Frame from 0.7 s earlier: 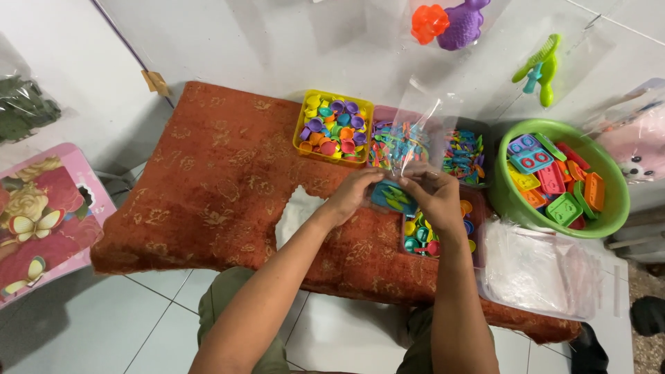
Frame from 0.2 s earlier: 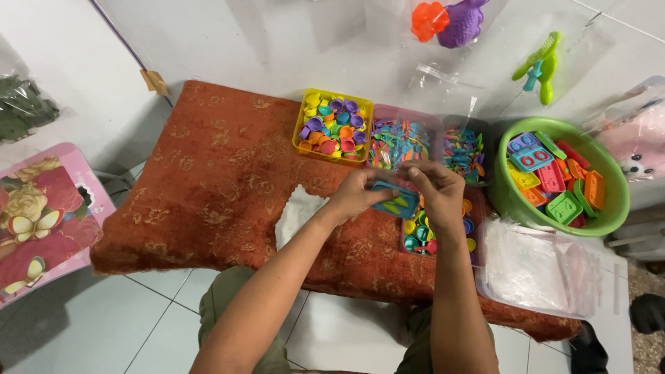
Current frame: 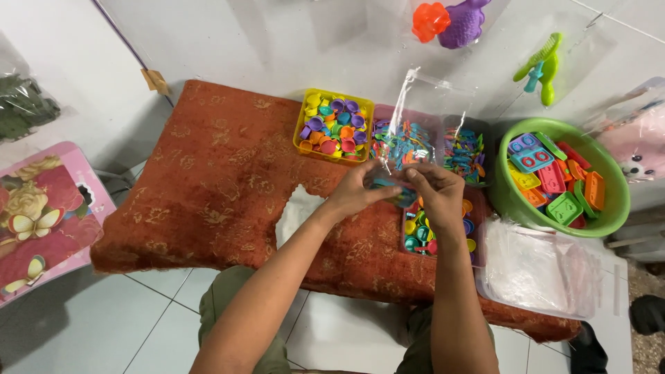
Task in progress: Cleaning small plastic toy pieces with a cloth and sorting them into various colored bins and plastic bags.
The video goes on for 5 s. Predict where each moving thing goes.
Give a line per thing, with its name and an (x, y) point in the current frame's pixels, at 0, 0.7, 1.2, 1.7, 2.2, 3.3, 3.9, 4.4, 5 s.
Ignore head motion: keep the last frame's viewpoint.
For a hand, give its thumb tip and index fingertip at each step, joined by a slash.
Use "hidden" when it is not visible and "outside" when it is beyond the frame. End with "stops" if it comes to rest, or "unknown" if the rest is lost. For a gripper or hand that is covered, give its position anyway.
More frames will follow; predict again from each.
clear plastic bag with blue and green toys: (418, 148) (345, 136) (344, 137) (348, 144) (352, 154) (409, 184) (399, 185) (402, 179) (418, 182)
small blue toy utensils: hidden (350, 186) (350, 186) (364, 199) (396, 175) (455, 160) (431, 179) (424, 175) (431, 179)
left hand: (398, 194)/(393, 166) (335, 132)/(343, 124) (332, 133)/(340, 126) (337, 137)/(346, 130) (348, 138)/(354, 134) (392, 185)/(396, 178) (396, 184)/(400, 180) (397, 177)/(398, 173) (399, 217)/(404, 190)
right hand: (409, 171)/(407, 169) (345, 207)/(342, 199) (343, 208)/(343, 200) (349, 210)/(350, 203) (403, 181)/(401, 175) (468, 164)/(479, 157) (443, 171)/(449, 164) (441, 166)/(459, 145) (435, 169)/(431, 165)

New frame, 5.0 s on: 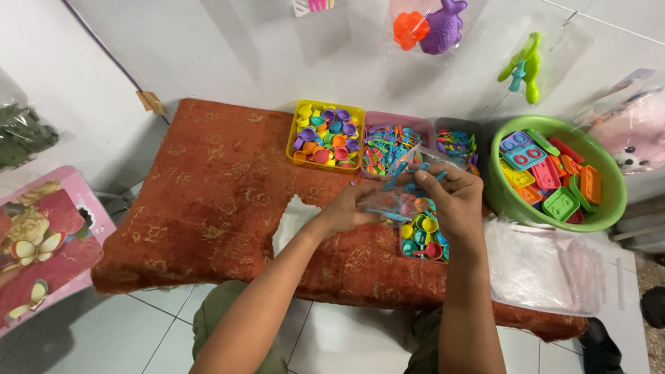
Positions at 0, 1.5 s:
clear plastic bag with blue and green toys: (403, 187) (385, 165)
left hand: (388, 222)/(392, 195) (377, 201)/(381, 194)
right hand: (417, 173)/(413, 169) (404, 186)/(406, 186)

